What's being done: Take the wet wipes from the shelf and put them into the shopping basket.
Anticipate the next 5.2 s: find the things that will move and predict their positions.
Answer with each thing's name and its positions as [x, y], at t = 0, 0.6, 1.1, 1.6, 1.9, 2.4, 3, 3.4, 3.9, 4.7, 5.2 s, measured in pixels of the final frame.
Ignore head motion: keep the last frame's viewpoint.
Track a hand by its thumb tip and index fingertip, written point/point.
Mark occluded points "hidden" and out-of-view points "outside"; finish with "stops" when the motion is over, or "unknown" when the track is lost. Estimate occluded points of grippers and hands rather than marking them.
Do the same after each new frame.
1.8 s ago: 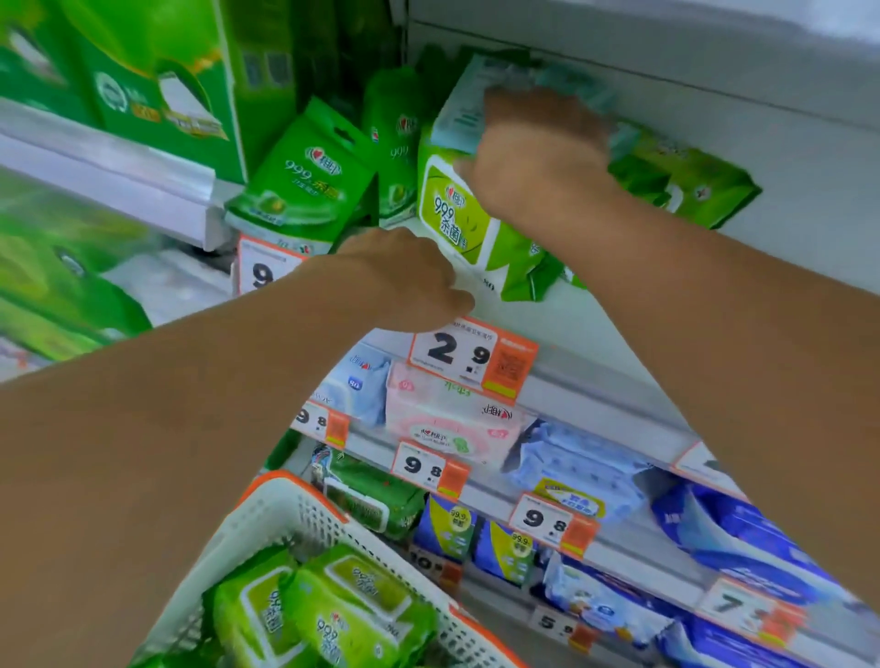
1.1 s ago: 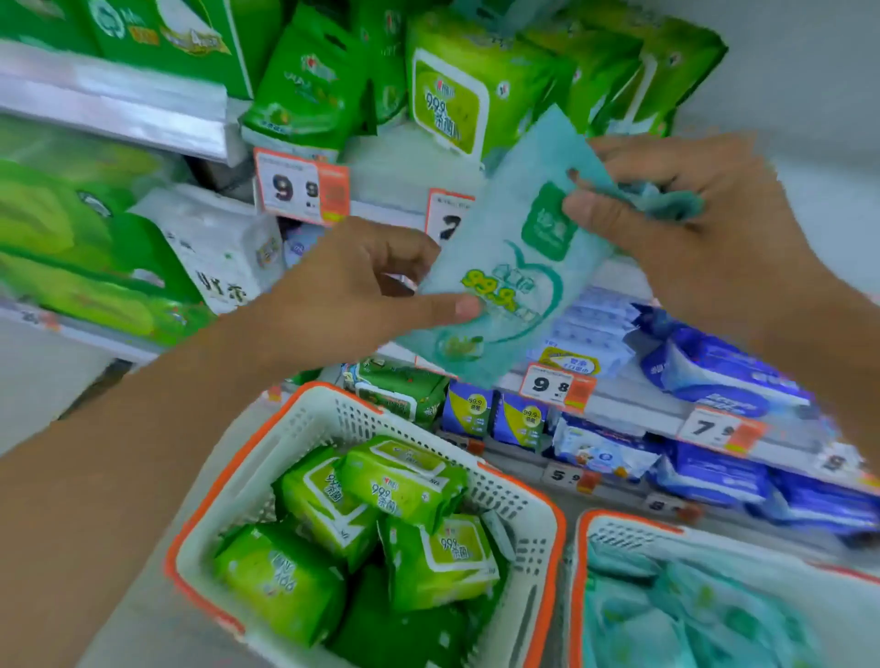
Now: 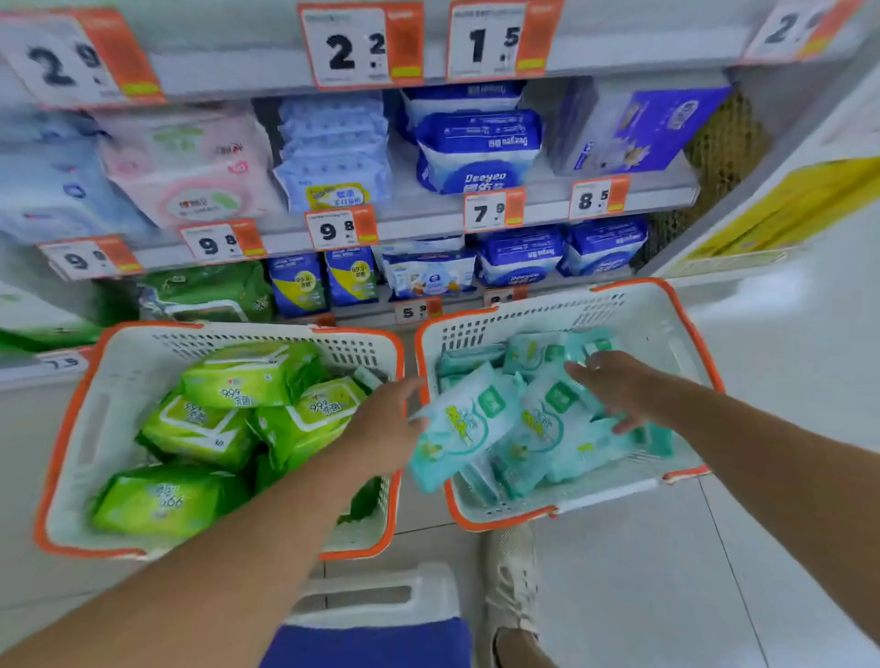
large lime-green wipes pack: outside outside outside outside [28, 25] [129, 365] [167, 420] stops
large lime-green wipes pack: outside outside outside outside outside outside outside outside outside [56, 200] [174, 404]
left hand: [423, 422]/[424, 387] outside outside outside outside outside/[6, 345] outside outside outside outside [115, 427]/[117, 380]
right hand: [559, 362]/[577, 382] outside outside outside [109, 69]/[87, 22] [109, 356]/[111, 350] [87, 260]/[86, 248] outside outside [62, 206]/[75, 190] [174, 410]/[201, 346]

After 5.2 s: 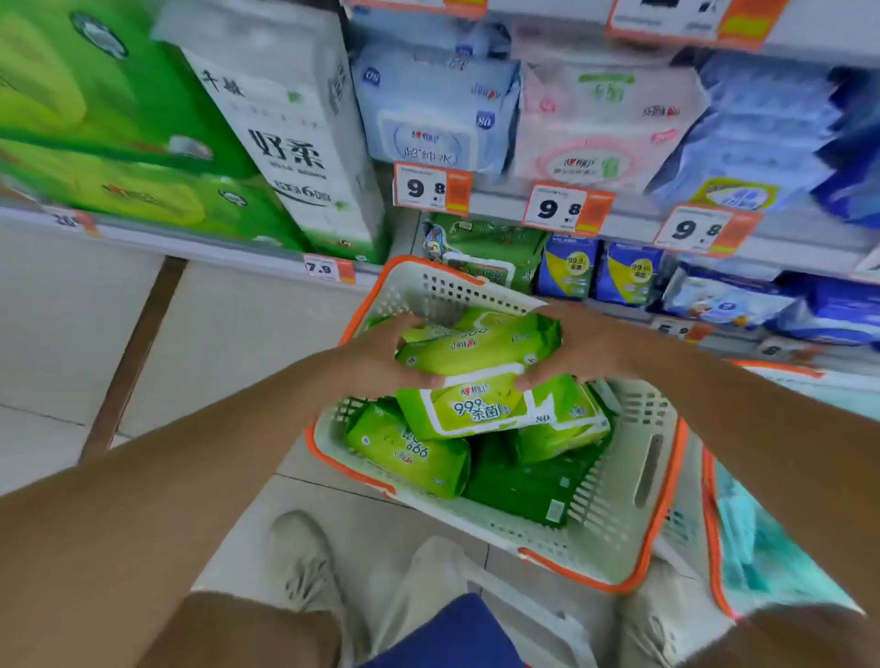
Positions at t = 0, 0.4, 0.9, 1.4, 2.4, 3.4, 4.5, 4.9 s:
large lime-green wipes pack: [478, 369] [512, 452] stops
large lime-green wipes pack: outside outside outside outside outside outside [669, 189] [500, 319]
left hand: [447, 382]/[430, 324] [546, 268]/[528, 271] [723, 128]/[662, 153] outside [870, 357]/[860, 319] outside [591, 208]/[588, 151] [456, 339]/[452, 272]
right hand: [518, 391]/[519, 317] [532, 309]/[533, 304] outside outside outside outside [740, 245]/[693, 211] [547, 369]/[539, 319]

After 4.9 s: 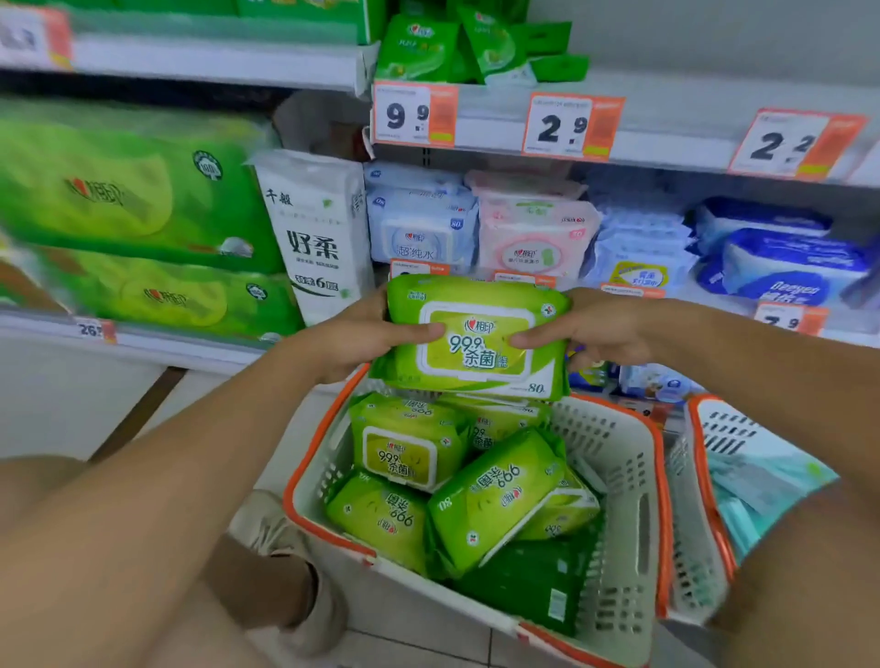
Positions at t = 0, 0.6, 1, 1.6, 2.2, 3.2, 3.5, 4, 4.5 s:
large lime-green wipes pack: [476, 337] [614, 469] stops
small green wipes pouch: [417, 50] hidden hidden [434, 34] outside [364, 316] [386, 375] [379, 366] [379, 366]
small green wipes pouch: [492, 44] hidden hidden [493, 13] outside [458, 307] [445, 375] hidden hidden
small green wipes pouch: hidden hidden hidden hidden [548, 40] [548, 40] [548, 40] [541, 34] [534, 27]
left hand: [441, 332]/[436, 297] [603, 522]/[606, 507] [513, 48]/[516, 34] [477, 83]/[433, 65] outside [379, 292]/[367, 279] [374, 356]/[357, 328] [498, 74]/[455, 38] [508, 80]/[471, 41]
right hand: [514, 350]/[505, 329] [626, 432]/[577, 403] [623, 65]/[626, 34] [482, 76]/[512, 16] [600, 21]/outside [511, 294]/[471, 262] [507, 364]/[443, 356] [496, 50]/[533, 25] [527, 48]/[540, 41]

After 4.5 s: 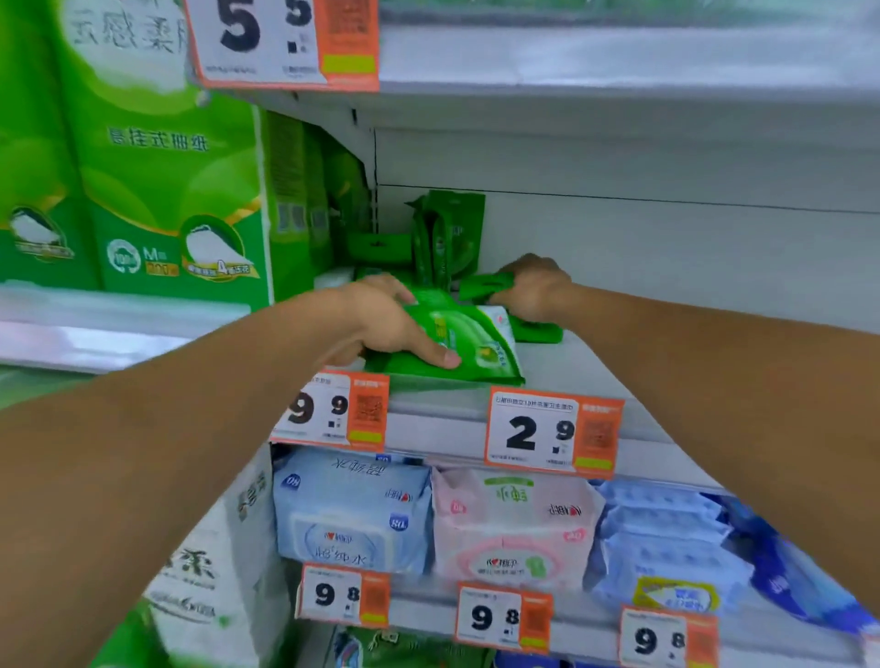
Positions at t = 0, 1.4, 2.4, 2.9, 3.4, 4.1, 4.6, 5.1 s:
small green wipes pouch: [454, 342] outside outside outside outside hidden hidden hidden
small green wipes pouch: [488, 287] outside outside outside outside hidden hidden hidden
small green wipes pouch: hidden [429, 348] [456, 330] [393, 273] outside outside stops
small green wipes pouch: [536, 331] [536, 331] [505, 324] [600, 267] [585, 662] outside stops
small green wipes pouch: hidden hidden hidden hidden [367, 356] [367, 356] [387, 295] [410, 295]
small green wipes pouches: hidden hidden hidden hidden [433, 254] [433, 254] [433, 254] [483, 250]
left hand: [460, 356]/[415, 301] outside [449, 361]/[445, 306] [346, 202]/[353, 220] [384, 545]/[328, 595] outside/[384, 663] [428, 347]/[366, 281] [425, 278]/[395, 283]
right hand: [483, 302]/[497, 291] outside [517, 343]/[498, 332] [644, 236]/[654, 255] [568, 505]/[603, 546] outside/[506, 662] [406, 308]/[464, 278] [462, 234]/[494, 226]

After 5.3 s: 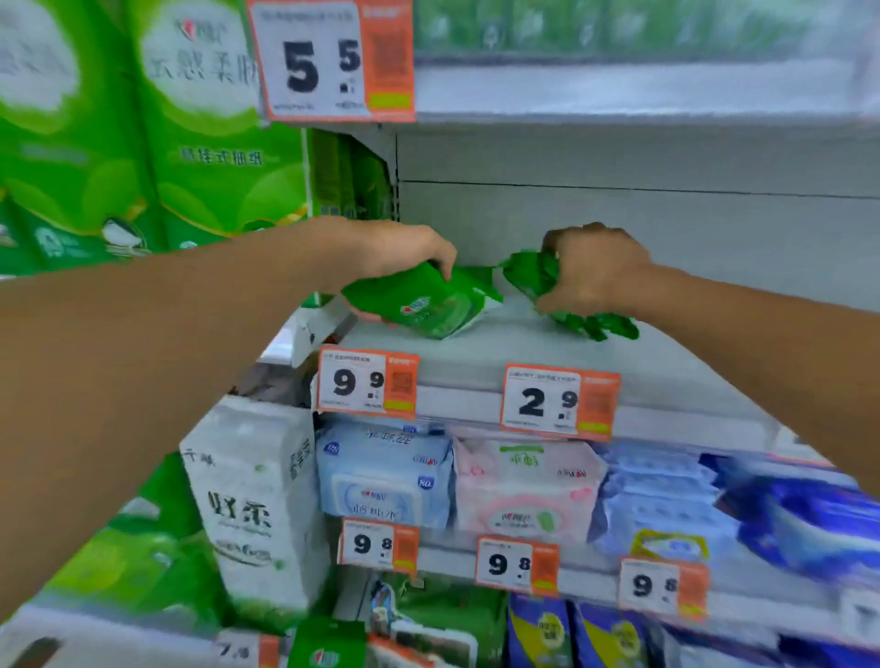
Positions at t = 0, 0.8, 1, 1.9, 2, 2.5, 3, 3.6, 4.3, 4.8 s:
small green wipes pouch: [424, 299] [406, 356] [359, 479] outside outside stops
small green wipes pouches: [550, 282] [603, 320] [526, 449] outside outside stops
small green wipes pouch: [598, 324] hidden hidden [551, 349] [551, 349] [551, 349] [486, 336] [519, 306] [598, 292] outside
small green wipes pouch: hidden hidden [414, 272] [414, 272] [414, 272] [414, 272] [414, 272] [429, 266] [411, 274] outside
left hand: [449, 275]/[428, 302] [396, 304]/[396, 348] [387, 415]/[378, 451] outside outside [410, 300]/[401, 281] [428, 298]/[402, 246] [407, 281]/[400, 269] [363, 192]/[339, 205] outside
right hand: [536, 306]/[553, 263] [558, 351]/[566, 266] [528, 441]/[485, 356] outside outside [501, 327]/[532, 281] [493, 312]/[497, 308] [513, 329]/[513, 315] [586, 298]/[539, 305] outside

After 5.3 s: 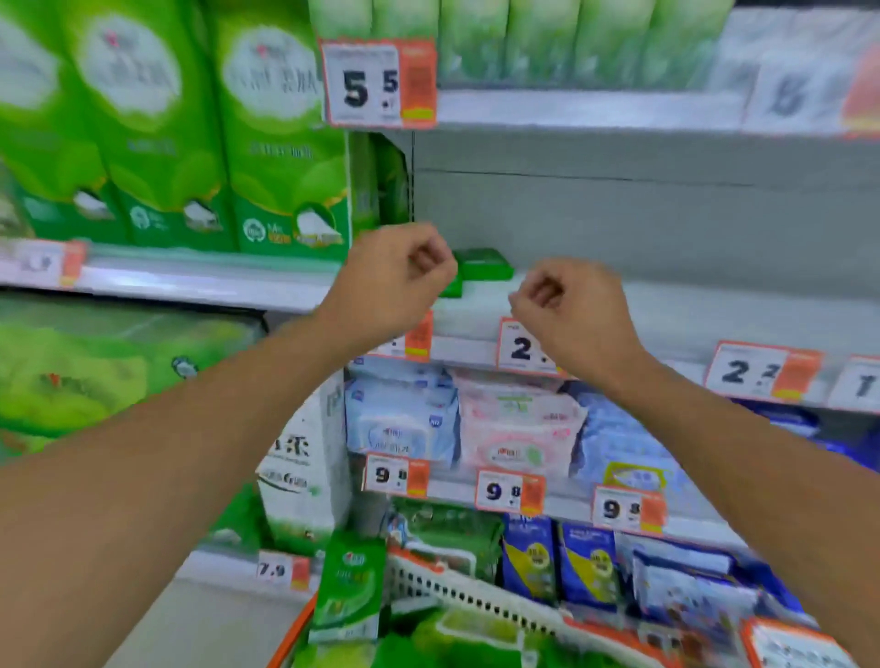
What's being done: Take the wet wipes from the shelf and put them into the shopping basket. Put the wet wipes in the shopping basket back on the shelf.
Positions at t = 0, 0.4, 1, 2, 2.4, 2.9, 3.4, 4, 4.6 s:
small green wipes pouch: [452, 285] [451, 280] [455, 232] outside outside outside hidden hidden hidden
small green wipes pouch: [483, 264] [481, 264] [549, 219] [545, 665] outside outside outside outside hidden
white shopping basket with orange rim: [797, 647] [797, 647] [797, 647] [797, 647] [797, 647] [797, 647] [797, 647] [797, 647] outside
left hand: [453, 265]/[450, 266] [453, 301]/[446, 274] [426, 190]/[421, 197] [446, 644]/[439, 620] [453, 660]/[447, 628] [604, 610]/[591, 603] outside/[762, 657] outside outside
right hand: [515, 297]/[521, 300] [500, 286]/[498, 255] [580, 195]/[573, 200] [487, 599]/[484, 573] outside/[485, 627] [687, 563]/[668, 544] outside outside outside

